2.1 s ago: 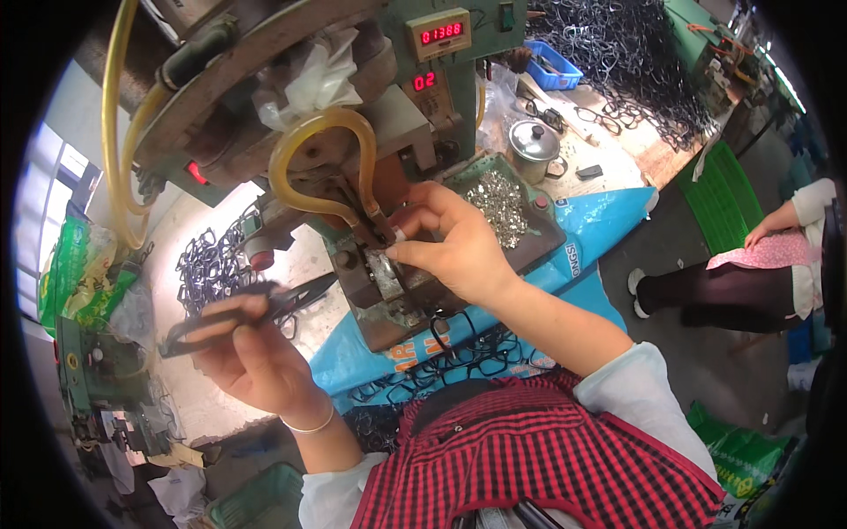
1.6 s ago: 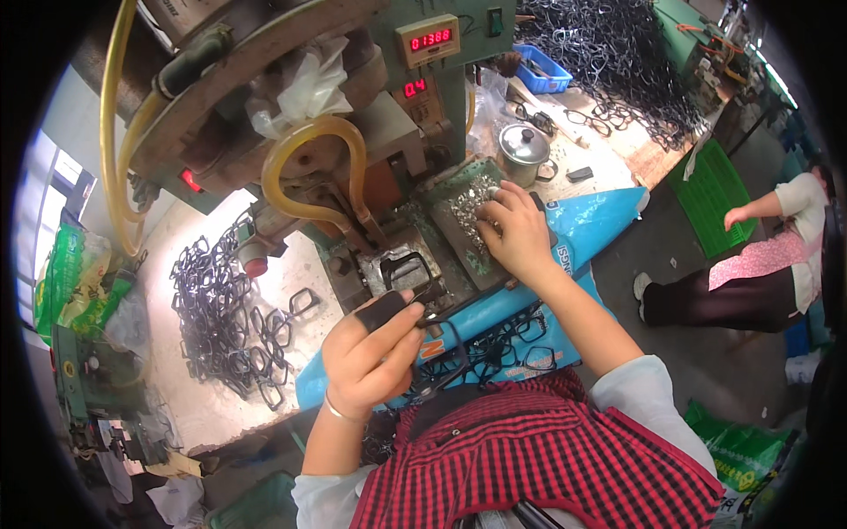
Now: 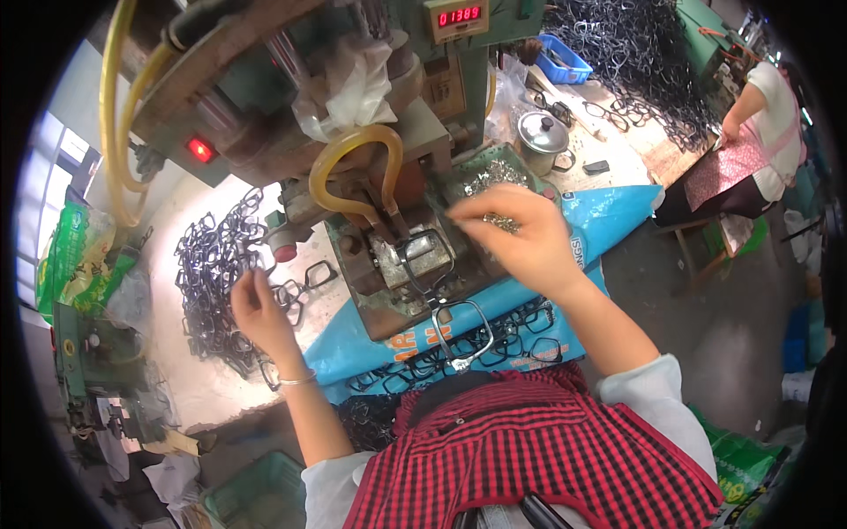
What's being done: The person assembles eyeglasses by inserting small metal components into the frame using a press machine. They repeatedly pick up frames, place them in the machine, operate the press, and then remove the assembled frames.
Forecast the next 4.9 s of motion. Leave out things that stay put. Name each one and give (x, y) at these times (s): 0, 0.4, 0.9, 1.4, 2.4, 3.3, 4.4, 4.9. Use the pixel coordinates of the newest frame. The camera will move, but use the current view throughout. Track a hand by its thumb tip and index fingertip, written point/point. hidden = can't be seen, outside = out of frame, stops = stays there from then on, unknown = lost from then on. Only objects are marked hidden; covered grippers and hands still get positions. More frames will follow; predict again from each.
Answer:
black eyeglass frame: (251, 271) (257, 290) (282, 299) (266, 269) (462, 294) (443, 302) hidden hidden
black eyeglass frame: hidden hidden hidden hidden hidden (258, 361) (365, 342) (443, 310)
left hand: (254, 275)/(257, 276) (244, 299)/(237, 283) (286, 312)/(269, 292) (264, 288)/(250, 266) (431, 341)/(439, 330) (237, 343)/(247, 343) (326, 324)/(345, 303) (437, 280)/(462, 290)
right hand: (478, 227)/(471, 209) (408, 230)/(410, 183) (397, 241)/(402, 184) (414, 254)/(415, 190) (489, 188)/(488, 179) (525, 213)/(523, 204) (474, 223)/(468, 193) (522, 188)/(519, 183)

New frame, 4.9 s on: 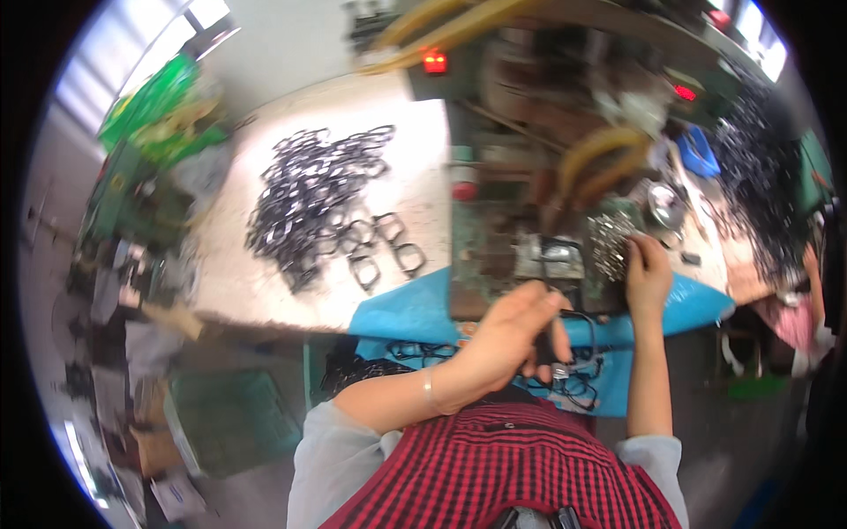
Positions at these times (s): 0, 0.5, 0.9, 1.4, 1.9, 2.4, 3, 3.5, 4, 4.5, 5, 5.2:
black eyeglass frame: hidden hidden (341, 240) (381, 221) (434, 182) (549, 310) (552, 307) (552, 307) (552, 307) hidden hidden hidden
black eyeglass frame: hidden hidden hidden hidden hidden hidden hidden (355, 250) (387, 217) (412, 188) (539, 308) (543, 307)
left hand: (554, 290)/(564, 309) (311, 233)/(304, 235) (339, 234)/(333, 240) (372, 224)/(373, 221) (400, 195)/(397, 169) (544, 325)/(544, 319) (364, 248)/(359, 232) (355, 241)/(345, 251) (386, 219)/(384, 219) (399, 196)/(395, 176) (544, 318)/(544, 321) (545, 316)/(548, 319)
right hand: (631, 246)/(631, 240) (629, 248)/(630, 242) (637, 272)/(639, 265) (557, 237)/(566, 205) (546, 242)/(562, 196) (612, 250)/(616, 244) (614, 246)/(616, 244) (617, 265)/(620, 260) (563, 233)/(569, 209) (549, 244)/(559, 203) (614, 250)/(619, 248) (618, 249)/(621, 246)

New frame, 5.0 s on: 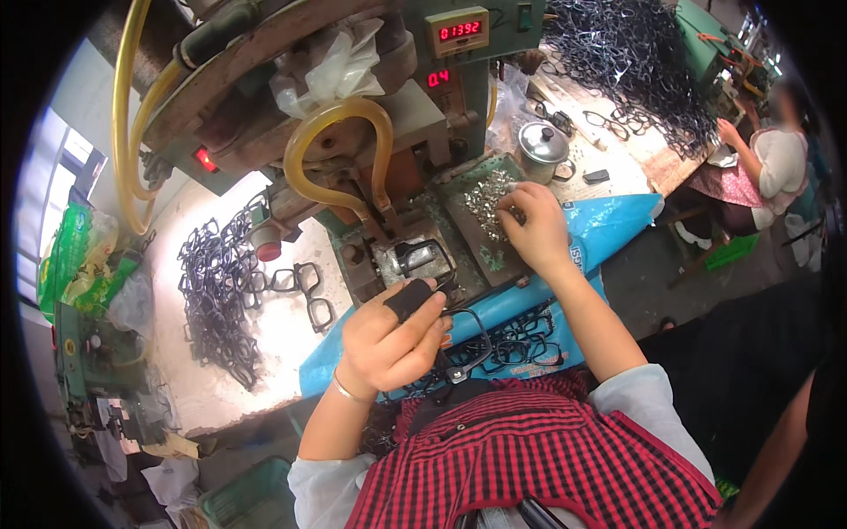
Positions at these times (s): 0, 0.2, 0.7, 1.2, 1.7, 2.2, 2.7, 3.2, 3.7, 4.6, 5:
black eyeglass frame: (314, 296) (314, 296) (314, 296) (316, 300) (297, 293) (255, 324) (263, 246) (267, 246) (277, 321) (444, 309) (444, 309)
left hand: (443, 319)/(437, 326) (444, 316)/(442, 322) (244, 304)/(235, 291) (309, 318)/(323, 308) (292, 298)/(289, 295) (226, 353)/(209, 327) (233, 279)/(222, 254) (225, 275)/(219, 252) (253, 345)/(246, 328) (383, 353)/(376, 348) (245, 293)/(234, 302)
right hand: (506, 212)/(510, 208) (509, 209)/(511, 205) (509, 211)/(512, 206) (515, 215)/(514, 210) (491, 223)/(487, 211) (413, 242)/(416, 221) (431, 236)/(430, 210) (402, 251)/(403, 207) (412, 298)/(408, 279) (497, 192)/(497, 188) (491, 203)/(489, 194)

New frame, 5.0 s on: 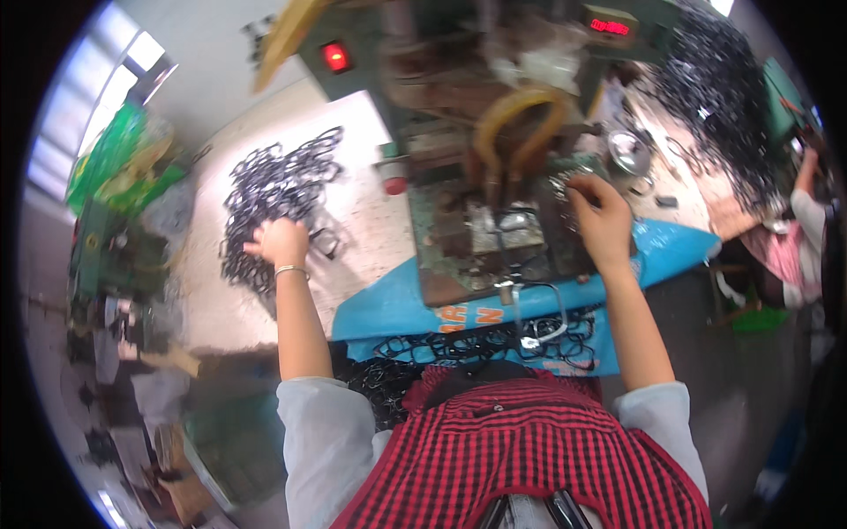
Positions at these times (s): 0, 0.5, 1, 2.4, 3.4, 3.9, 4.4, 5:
black eyeglass frame: hidden (324, 239) (361, 219) (529, 279) (529, 279) hidden hidden hidden
black eyeglass frame: hidden hidden hidden hidden (362, 221) (397, 210) (393, 167) (392, 177)
left hand: (297, 223)/(283, 230) (319, 237)/(318, 243) (334, 233)/(326, 228) (299, 217)/(292, 210) (349, 225)/(344, 222) (371, 224)/(361, 198) (370, 186)/(363, 161) (370, 202)/(358, 179)
right hand: (573, 195)/(573, 186) (620, 253)/(619, 244) (511, 208)/(518, 170) (606, 198)/(604, 190) (511, 207)/(518, 174) (505, 222)/(519, 168) (578, 210)/(583, 204) (510, 210)/(512, 198)

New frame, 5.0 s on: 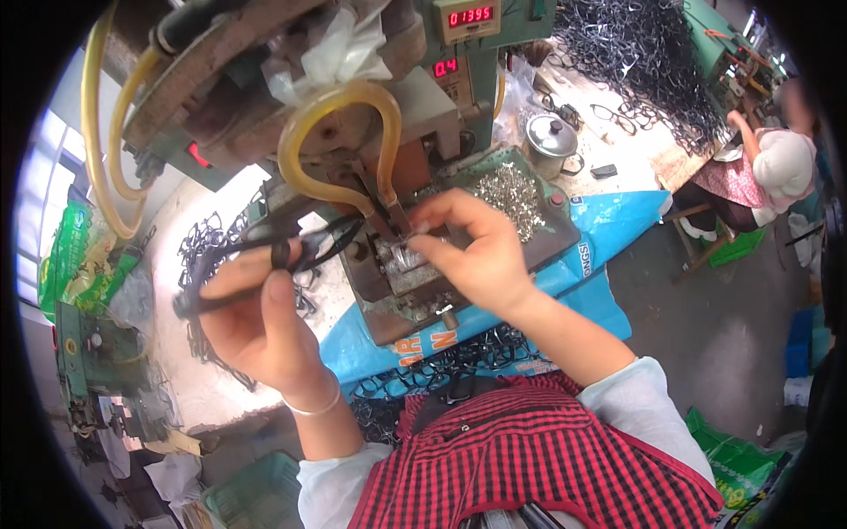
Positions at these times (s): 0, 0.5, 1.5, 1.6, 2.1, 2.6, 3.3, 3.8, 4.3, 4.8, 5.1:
black eyeglass frame: (271, 262) (263, 255) (451, 306) (450, 304) (452, 307) (452, 307) (452, 307) hidden hidden hidden hidden
black eyeglass frame: hidden hidden hidden hidden hidden (265, 265) (258, 259) (447, 308) stops
black eyeglass frame: hidden hidden hidden hidden hidden hidden hidden hidden hidden (249, 297) (273, 284)
left hand: (265, 286)/(249, 267) (253, 276)/(232, 257) (445, 326)/(452, 321) (423, 345)/(431, 338) (274, 242)/(260, 256) (258, 266)/(265, 264) (242, 290)/(223, 270) (439, 323)/(444, 326) (239, 342)/(228, 338) (246, 299)/(239, 298) (260, 286)/(267, 293)
right hand: (423, 239)/(421, 227) (408, 247)/(420, 198) (506, 176)/(503, 168) (501, 191)/(497, 182) (497, 191)/(496, 183) (513, 248)/(509, 237) (409, 250)/(412, 197) (503, 212)/(506, 204) (521, 199)/(518, 192) (547, 225)/(547, 217) (491, 242)/(487, 229)

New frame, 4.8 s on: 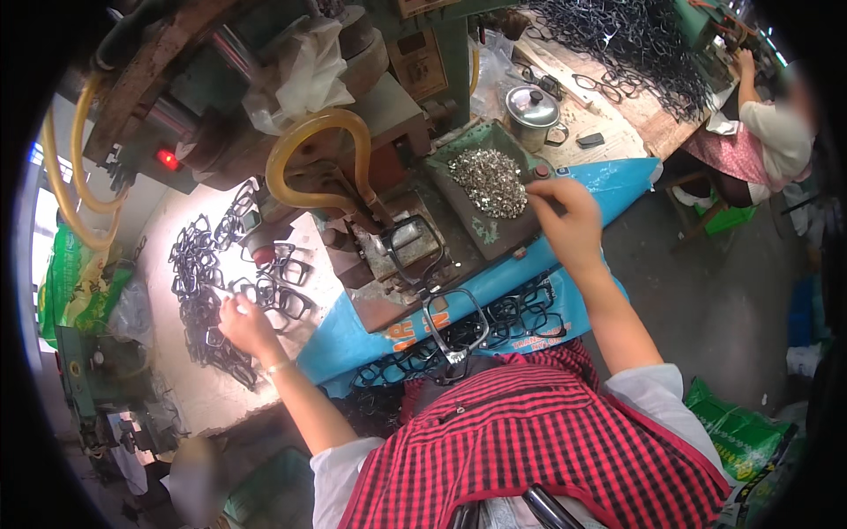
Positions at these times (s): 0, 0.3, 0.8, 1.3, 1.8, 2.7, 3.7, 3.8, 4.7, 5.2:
black eyeglass frame: (241, 294) (261, 278) (233, 275) (432, 286) (438, 287) (438, 287) hidden hidden hidden hidden
black eyeglass frame: hidden hidden hidden hidden hidden (261, 264) (413, 296) (433, 285) (440, 287) (440, 287)
left hand: (237, 296)/(231, 295) (249, 282)/(256, 288) (219, 303)/(202, 283) (424, 309)/(430, 310) (358, 319)/(358, 316) (260, 267)/(268, 268) (398, 315)/(391, 315) (427, 307)/(426, 304) (232, 267)/(223, 265) (240, 267)/(239, 267)
right hand: (534, 197)/(534, 189) (474, 217)/(469, 205) (390, 226)/(387, 178) (493, 190)/(494, 172) (514, 178)/(510, 170) (509, 210)/(502, 198) (475, 186)/(471, 169) (493, 191)/(493, 177) (495, 172)/(494, 168) (510, 212)/(505, 202)

